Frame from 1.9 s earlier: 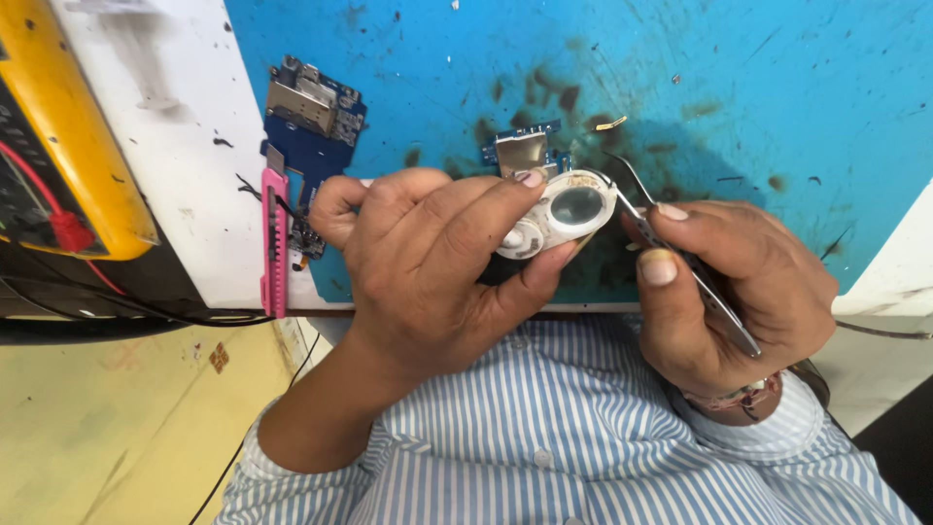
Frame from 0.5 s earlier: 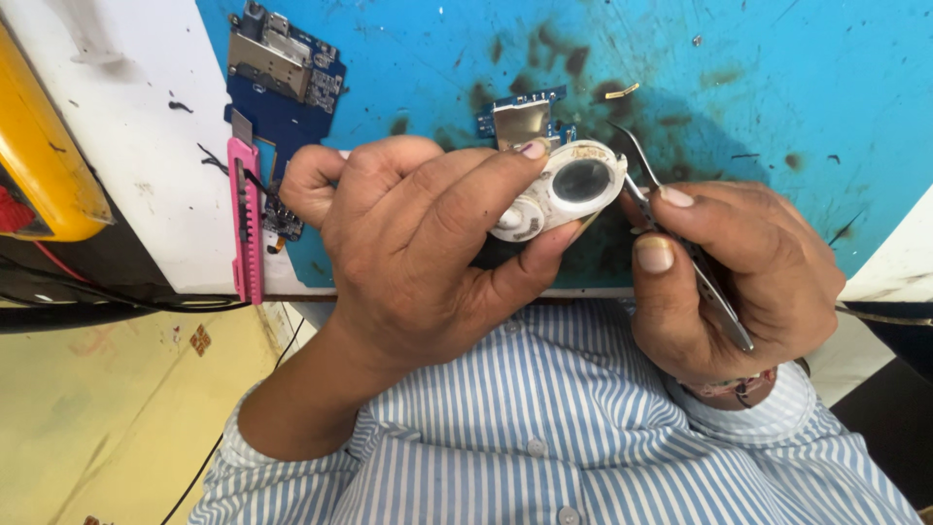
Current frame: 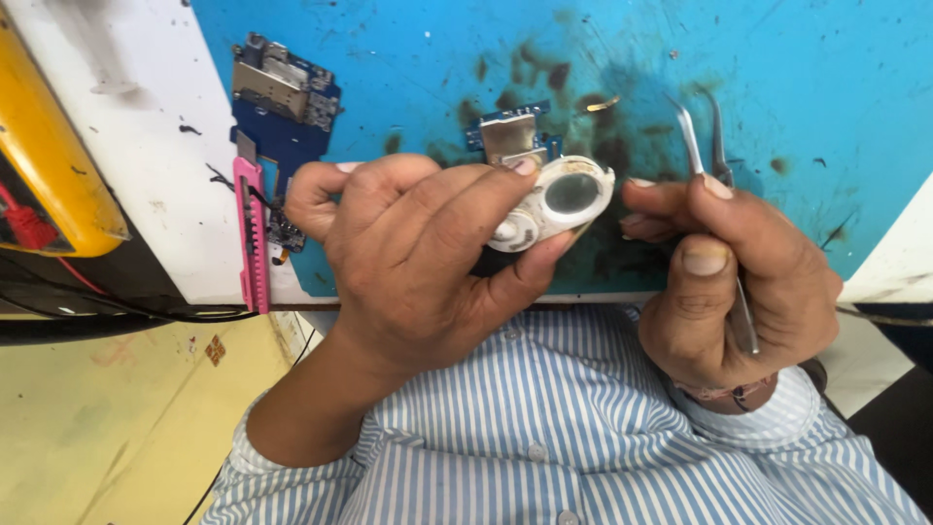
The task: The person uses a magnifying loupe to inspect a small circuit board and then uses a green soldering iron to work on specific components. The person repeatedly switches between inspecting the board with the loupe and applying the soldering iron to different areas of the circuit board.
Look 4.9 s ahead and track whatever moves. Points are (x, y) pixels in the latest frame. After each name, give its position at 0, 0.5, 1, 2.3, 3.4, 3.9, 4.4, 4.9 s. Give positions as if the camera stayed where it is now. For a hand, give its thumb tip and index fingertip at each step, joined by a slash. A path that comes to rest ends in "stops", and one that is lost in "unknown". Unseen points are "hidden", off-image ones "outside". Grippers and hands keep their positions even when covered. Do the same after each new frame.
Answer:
curved metal tweezers: (722, 226) (710, 230) (700, 223) (655, 248) (647, 243) (652, 253) (653, 256) (652, 261)
right hand: (693, 238)/(698, 187) (659, 256)/(670, 210) (652, 254)/(669, 212) (640, 228)/(648, 203) (625, 225)/(632, 201) (625, 236)/(636, 214) (618, 237)/(632, 217) (617, 239)/(629, 220)

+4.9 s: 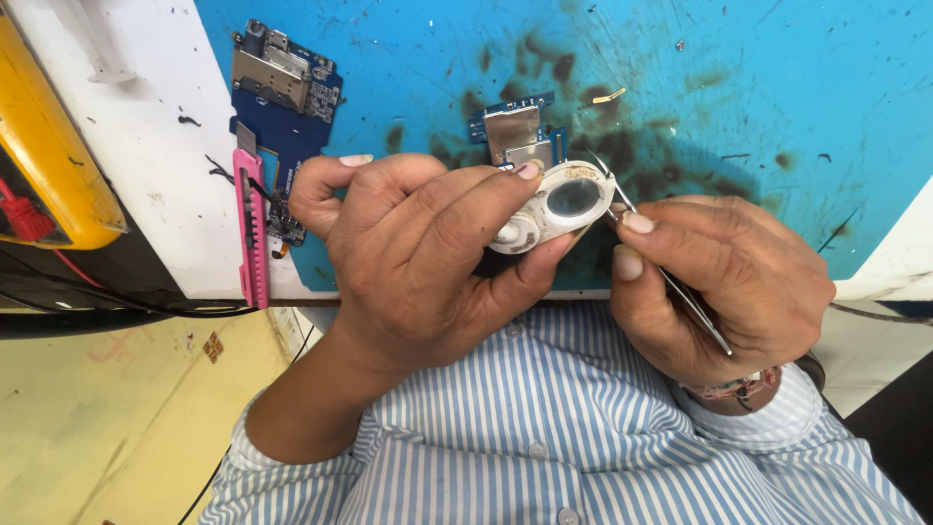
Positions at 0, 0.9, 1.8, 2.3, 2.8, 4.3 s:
white magnifying loupe: (553, 206) (552, 207) (510, 201) (711, 261) (697, 220) (565, 188)
curved metal tweezers: (662, 255) (662, 259) (846, 55) stops
small blue circuit board with metal shields: (518, 140) (518, 140) (518, 140) (518, 140) (532, 196) (502, 186)
left hand: (574, 241)/(525, 174) (575, 241)/(525, 175) (541, 231)/(476, 166) (585, 318)/(584, 238) (513, 237)/(524, 116) (491, 210)/(493, 143)
right hand: (624, 235)/(637, 215) (622, 237)/(635, 218) (639, 274)/(687, 239) (697, 268)/(715, 212) (646, 245)/(740, 222) (567, 214)/(613, 153)

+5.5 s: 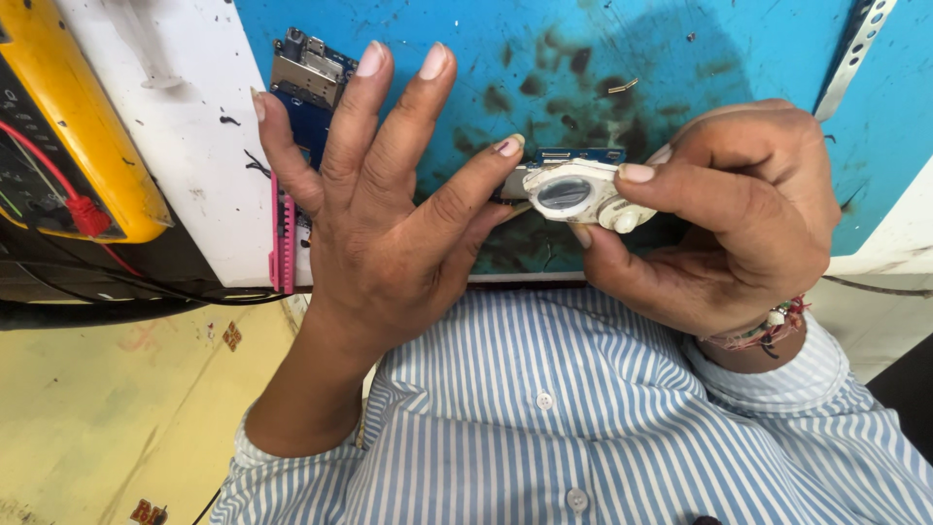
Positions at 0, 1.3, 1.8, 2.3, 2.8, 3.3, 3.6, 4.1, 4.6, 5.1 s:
white magnifying loupe: (589, 197) (590, 193) (593, 194) (595, 195) (597, 199) (596, 205) (595, 207) (597, 206) (627, 180) (753, 31)
left hand: (509, 208)/(513, 148) (504, 210)/(519, 150) (496, 214)/(518, 151) (498, 212)/(518, 155) (498, 213)/(520, 160) (497, 213)/(519, 164) (496, 213)/(513, 166) (494, 212)/(516, 164) (500, 212)/(504, 148) (495, 198)/(524, 118)
right hand: (586, 232)/(633, 169) (588, 227)/(637, 169) (590, 226)/(643, 170) (592, 222)/(646, 171) (593, 226)/(650, 177) (592, 238)/(643, 186) (593, 240)/(637, 186) (593, 236)/(641, 186) (618, 205)/(682, 158) (698, 198)/(757, 175)

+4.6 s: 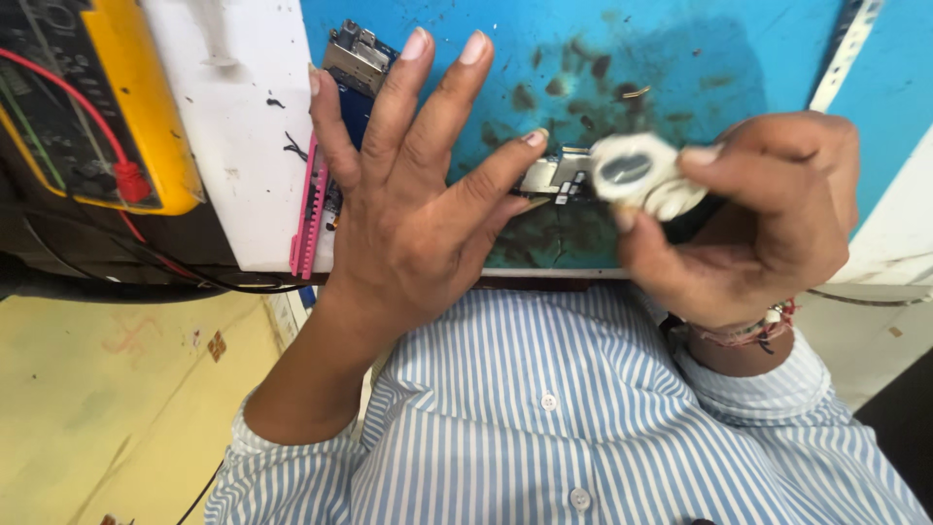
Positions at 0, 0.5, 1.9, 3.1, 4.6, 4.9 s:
white magnifying loupe: (647, 175) (752, 29) stops
small blue circuit board with metal shields: (560, 175) (579, 170) (541, 155) (546, 114) stops
left hand: (525, 201)/(533, 141) (523, 187)/(556, 112) (548, 195)/(524, 118) (555, 162)/(543, 136) (539, 157)/(538, 131) (543, 157)/(540, 128)
right hand: (636, 200)/(700, 155) (714, 192)/(771, 168) unknown

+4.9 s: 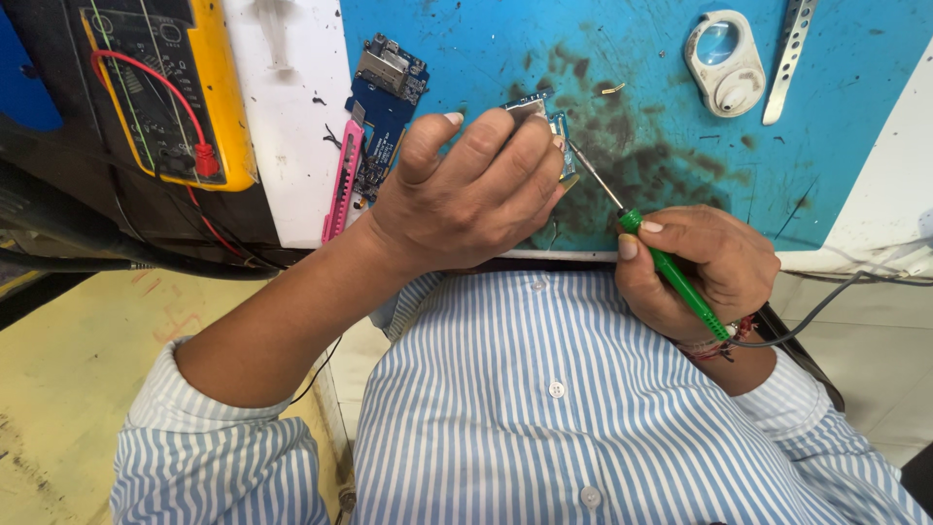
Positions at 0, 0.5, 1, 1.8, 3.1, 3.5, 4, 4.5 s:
green soldering iron: (649, 242) (648, 242) (649, 242) (648, 242) (799, 244) (671, 235) (656, 238) (657, 237)
right hand: (629, 228)/(647, 226) (629, 229)/(646, 227) (630, 231)/(647, 228) (629, 228)/(648, 226) (762, 214)/(784, 205) (663, 225)/(686, 216) (639, 221)/(661, 217) (637, 219)/(660, 215)

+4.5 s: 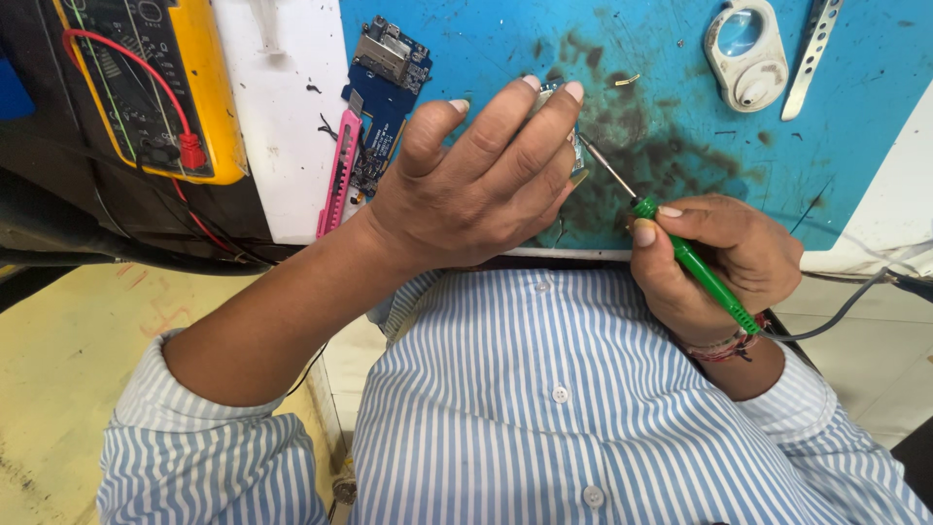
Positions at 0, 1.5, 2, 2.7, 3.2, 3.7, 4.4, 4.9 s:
small blue circuit board with metal shields: (563, 131) (560, 131) (545, 115) stops
green soldering iron: (668, 233) (678, 225) (705, 220) (732, 204) (831, 84) (833, 108) (724, 170) (745, 175)
long dark blue circuit board: (382, 95) (382, 95) (382, 95) (382, 95) (382, 95) (382, 95) (380, 47) outside
left hand: (549, 165)/(543, 143) (549, 169)/(541, 148) (565, 193)/(555, 139) (460, 258)/(443, 277) (347, 217)/(267, 174) (319, 159)/(248, 98) (393, 95)/outside (481, 32)/outside
right hand: (648, 214)/(672, 210) (673, 217)/(696, 211) (695, 209)/(712, 196) (734, 199)/(742, 175) (726, 112)/(840, 38) (789, 152)/(856, 52) (709, 189)/(745, 144) (741, 184)/(760, 143)

